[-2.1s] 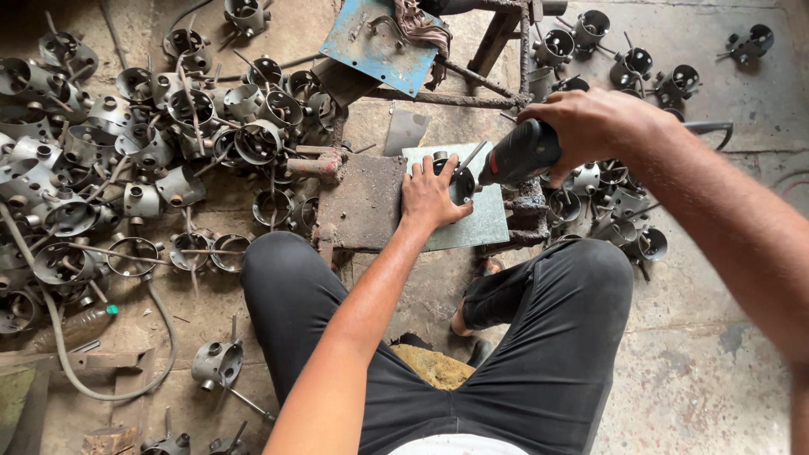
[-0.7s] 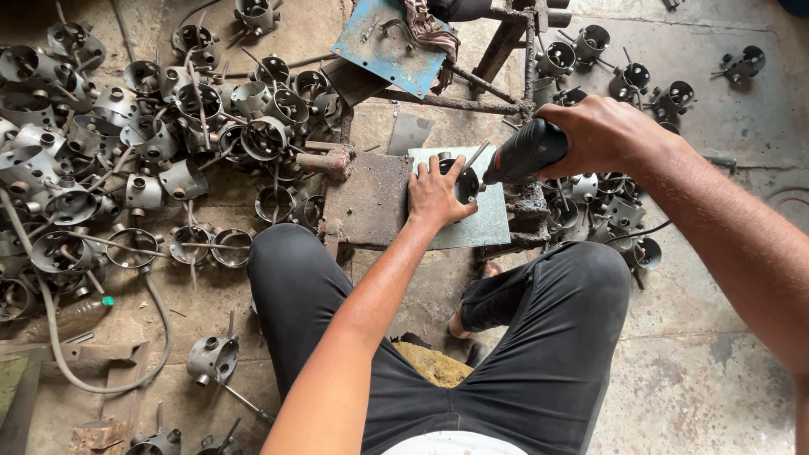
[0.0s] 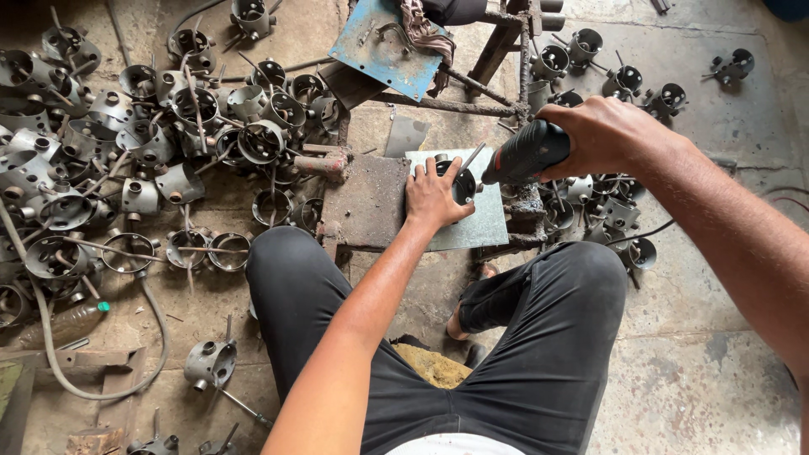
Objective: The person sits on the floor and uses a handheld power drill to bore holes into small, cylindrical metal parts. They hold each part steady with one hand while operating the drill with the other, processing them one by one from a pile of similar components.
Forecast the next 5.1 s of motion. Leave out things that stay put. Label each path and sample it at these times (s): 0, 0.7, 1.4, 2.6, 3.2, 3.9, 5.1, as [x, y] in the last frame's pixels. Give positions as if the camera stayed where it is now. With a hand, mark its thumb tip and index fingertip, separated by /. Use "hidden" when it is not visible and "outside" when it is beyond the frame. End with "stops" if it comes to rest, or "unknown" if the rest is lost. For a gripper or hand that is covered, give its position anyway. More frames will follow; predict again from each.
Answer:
black power drill with red band: [532, 149] [571, 176] [563, 201] [540, 126] [548, 151] [537, 138] [542, 146]
left hand: [469, 209]/[457, 159] [468, 216]/[469, 172] [466, 219]/[480, 186] [474, 217]/[467, 162] stops
right hand: [548, 173]/[541, 129] [590, 204]/[603, 151] [574, 232]/[585, 178] [561, 152]/[558, 96] [572, 190]/[543, 127] [577, 170]/[567, 133] [560, 171]/[559, 126]

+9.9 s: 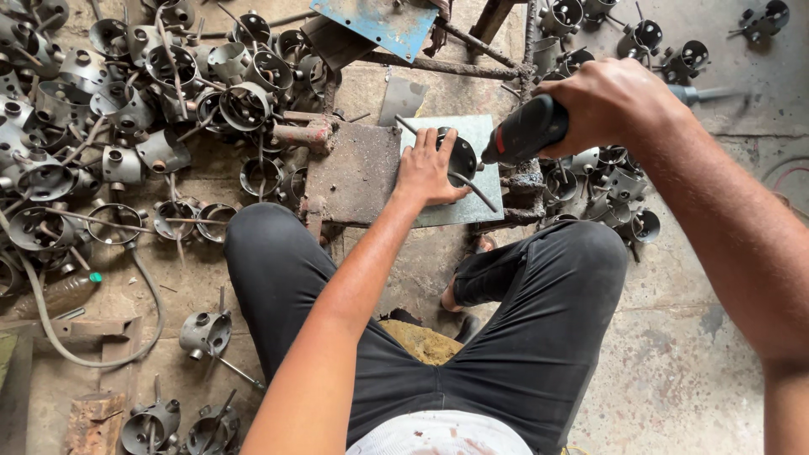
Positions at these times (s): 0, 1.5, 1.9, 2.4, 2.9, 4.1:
black power drill with red band: [531, 129] [524, 124] [522, 122] [526, 118] [577, 86] [561, 156]
left hand: [469, 190]/[447, 127] [463, 190]/[445, 127] [461, 190]/[446, 128] [459, 189]/[446, 129] [442, 196]/[463, 140] [453, 184]/[458, 129]
right hand: [549, 144]/[543, 106] [548, 154]/[524, 81] [539, 148]/[536, 94] [544, 144]/[543, 88] [590, 112]/[624, 51] [563, 181]/[595, 133]

